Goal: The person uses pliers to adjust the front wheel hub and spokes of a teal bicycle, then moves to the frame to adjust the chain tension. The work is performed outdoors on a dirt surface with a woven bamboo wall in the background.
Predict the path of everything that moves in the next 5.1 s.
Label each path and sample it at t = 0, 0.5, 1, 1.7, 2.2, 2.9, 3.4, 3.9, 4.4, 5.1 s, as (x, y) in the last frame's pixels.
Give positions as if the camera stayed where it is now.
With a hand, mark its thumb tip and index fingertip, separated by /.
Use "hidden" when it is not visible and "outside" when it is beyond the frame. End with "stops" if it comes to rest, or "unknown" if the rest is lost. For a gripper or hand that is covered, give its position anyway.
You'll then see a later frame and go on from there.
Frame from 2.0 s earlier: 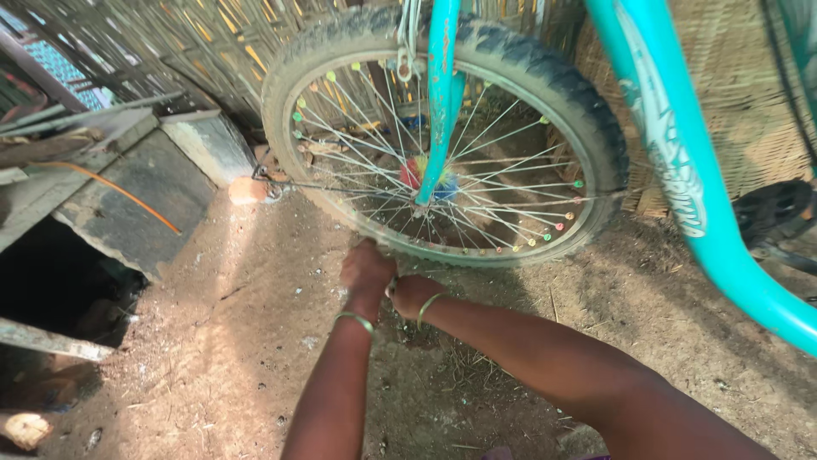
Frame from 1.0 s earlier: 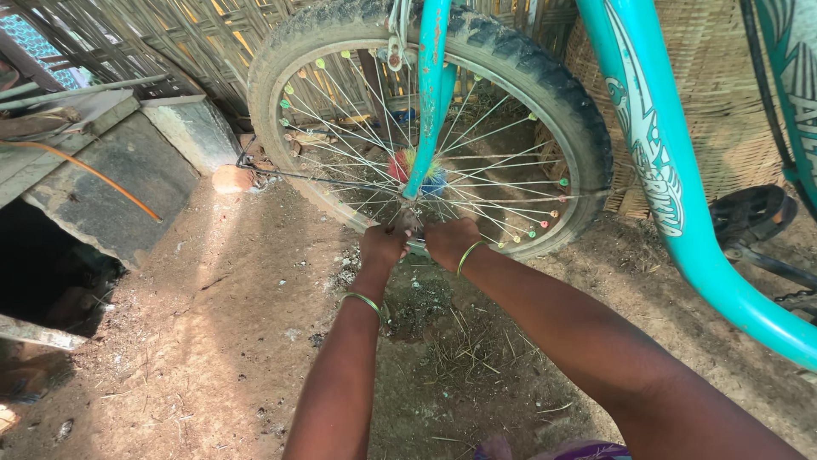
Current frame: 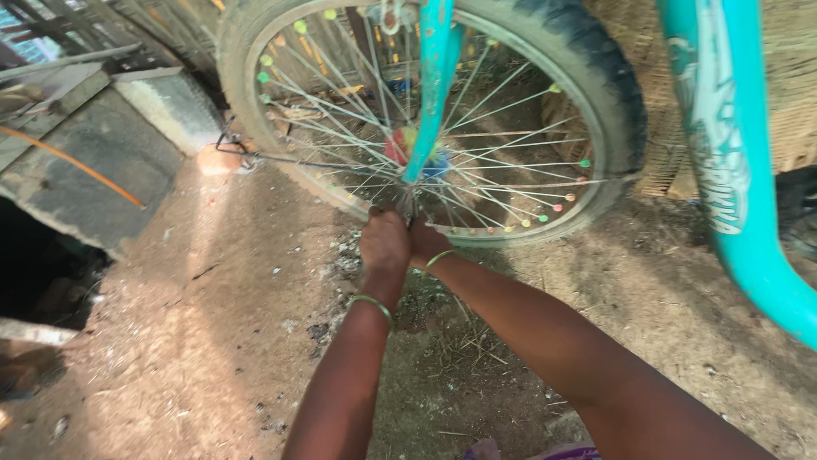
metal pliers with black handles: (408, 213) (378, 185) (370, 71) (396, 60) (382, 46) (378, 68) (372, 44) outside outside outside
left hand: (393, 220)/(386, 221) (381, 179)/(370, 175) (370, 73)/(343, 47) (370, 47)/(340, 21) (368, 89)/outside (347, 55)/(333, 21) (321, 72)/(320, 25) outside outside outside
right hand: (397, 249)/(421, 224) (370, 232)/(374, 228) (385, 119)/(415, 113) (398, 102)/(427, 104) (331, 95)/(333, 91) (406, 102)/(428, 58) (378, 82)/(383, 31) outside outside outside

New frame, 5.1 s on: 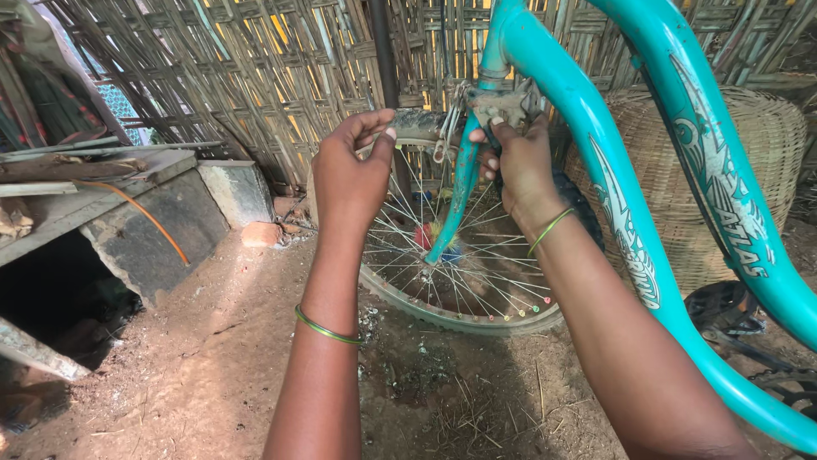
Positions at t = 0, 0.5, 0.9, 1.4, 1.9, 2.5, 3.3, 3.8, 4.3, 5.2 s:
metal pliers with black handles: (502, 116) (492, 108) (505, 109) (499, 101) (503, 110) (495, 105) (436, 125) (406, 144) (406, 160) (406, 151)
left hand: (389, 135)/(388, 116) (398, 142)/(396, 124) (404, 145)/(403, 128) (406, 153)/(405, 137) (412, 154)/(411, 139) (421, 157)/(416, 142) (425, 162)/(419, 122) (367, 115)/(411, 139) (370, 135)/(413, 161) (381, 123)/(388, 140)
right hand: (496, 122)/(510, 109) (488, 125)/(514, 89) (492, 116)/(513, 104) (491, 118)/(518, 93) (490, 116)/(511, 107) (485, 114)/(508, 95) (427, 138)/(422, 118) (488, 106)/(502, 62) (477, 150)/(475, 112) (485, 150)/(461, 129)

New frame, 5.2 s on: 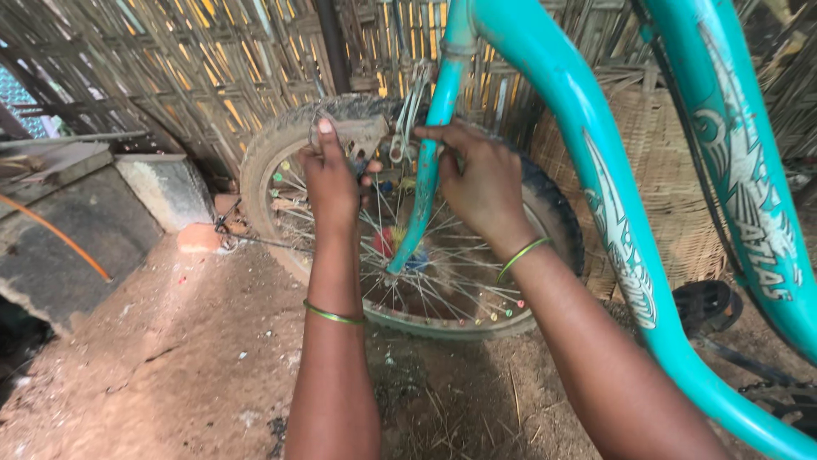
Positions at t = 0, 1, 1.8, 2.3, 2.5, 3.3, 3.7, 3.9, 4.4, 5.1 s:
metal pliers with black handles: (356, 153) (353, 136) (357, 153) (387, 165) (362, 159) (355, 160) (331, 150) (341, 161) (363, 166) (365, 158)
left hand: (322, 121)/(334, 140) (371, 132)/(329, 102) (357, 125)/(336, 121) (404, 156)/(369, 136) (365, 134)/(347, 129) (369, 140)/(338, 120) (335, 127)/(314, 121) (322, 127)/(340, 142) (346, 129)/(364, 144) (349, 123)/(358, 134)
right hand: (449, 154)/(419, 130) (448, 161)/(423, 141) (445, 162)/(418, 150) (448, 162)/(425, 151) (453, 164)/(423, 155) (446, 166)/(422, 164) stops

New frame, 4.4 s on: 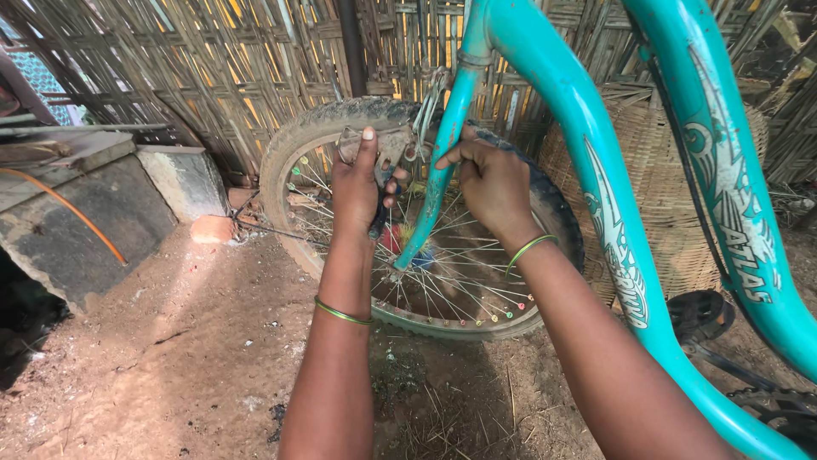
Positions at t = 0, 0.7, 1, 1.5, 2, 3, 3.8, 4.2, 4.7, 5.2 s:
metal pliers with black handles: (382, 164) (384, 156) (385, 151) (354, 141) (386, 164) (385, 151) (374, 165) (387, 155) (387, 144) (378, 166)
left hand: (368, 128)/(383, 144) (372, 122)/(378, 134) (401, 138)/(370, 122) (345, 117)/(314, 120) (374, 129)/(381, 143) (398, 138)/(366, 119) (364, 129)/(360, 132) (377, 123)/(375, 126) (398, 134)/(365, 108) (367, 133)/(370, 138)

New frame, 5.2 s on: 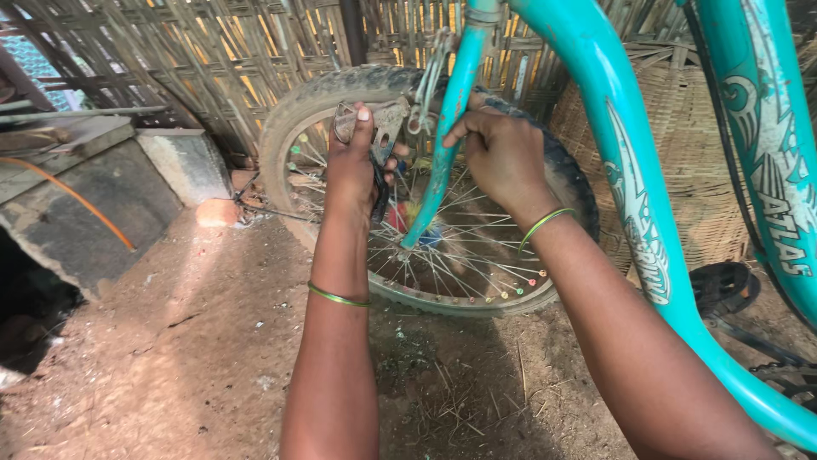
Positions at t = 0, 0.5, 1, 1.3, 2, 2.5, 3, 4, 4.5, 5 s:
metal pliers with black handles: (379, 141) (389, 125) (382, 123) (351, 126) (376, 145) (385, 126) (371, 160) (403, 162) (412, 161) (383, 169)
left hand: (366, 104)/(371, 110) (380, 99)/(370, 93) (390, 113)/(359, 88) (331, 92)/(330, 102) (359, 110)/(377, 121) (399, 113)/(360, 89) (349, 129)/(355, 142) (414, 144)/(395, 131) (407, 167)/(419, 133) (382, 140)/(370, 134)
right hand: (475, 136)/(452, 141) (468, 136)/(454, 145) (467, 139)/(452, 148) (474, 137)/(452, 145) (463, 140)/(445, 149) (458, 145)/(447, 153) (468, 146)/(450, 153) (473, 150)/(461, 156) stops

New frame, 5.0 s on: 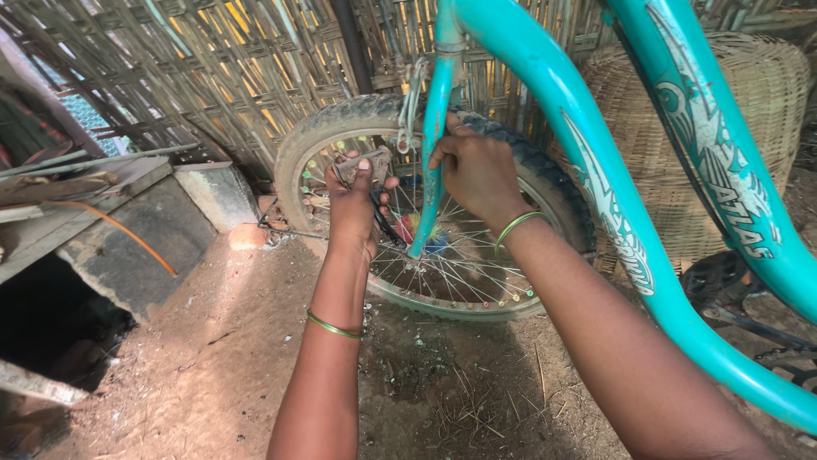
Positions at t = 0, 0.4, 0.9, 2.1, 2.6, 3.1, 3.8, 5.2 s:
metal pliers with black handles: (370, 185) (380, 167) (381, 163) (399, 167) (387, 182) (393, 174) (361, 173) (485, 106)
left hand: (366, 160)/(357, 155) (392, 156)/(376, 139) (392, 155)/(377, 133) (401, 175)/(396, 142) (383, 161)/(372, 155) (403, 177)/(394, 155) (358, 156)/(345, 142) (431, 198)/(429, 130)
right hand: (450, 158)/(436, 166) (450, 159)/(436, 167) (447, 161)/(433, 169) (450, 157)/(440, 166) (445, 157)/(435, 165) (447, 162)/(441, 167) (396, 188)/(413, 150) (475, 103)/(479, 119)

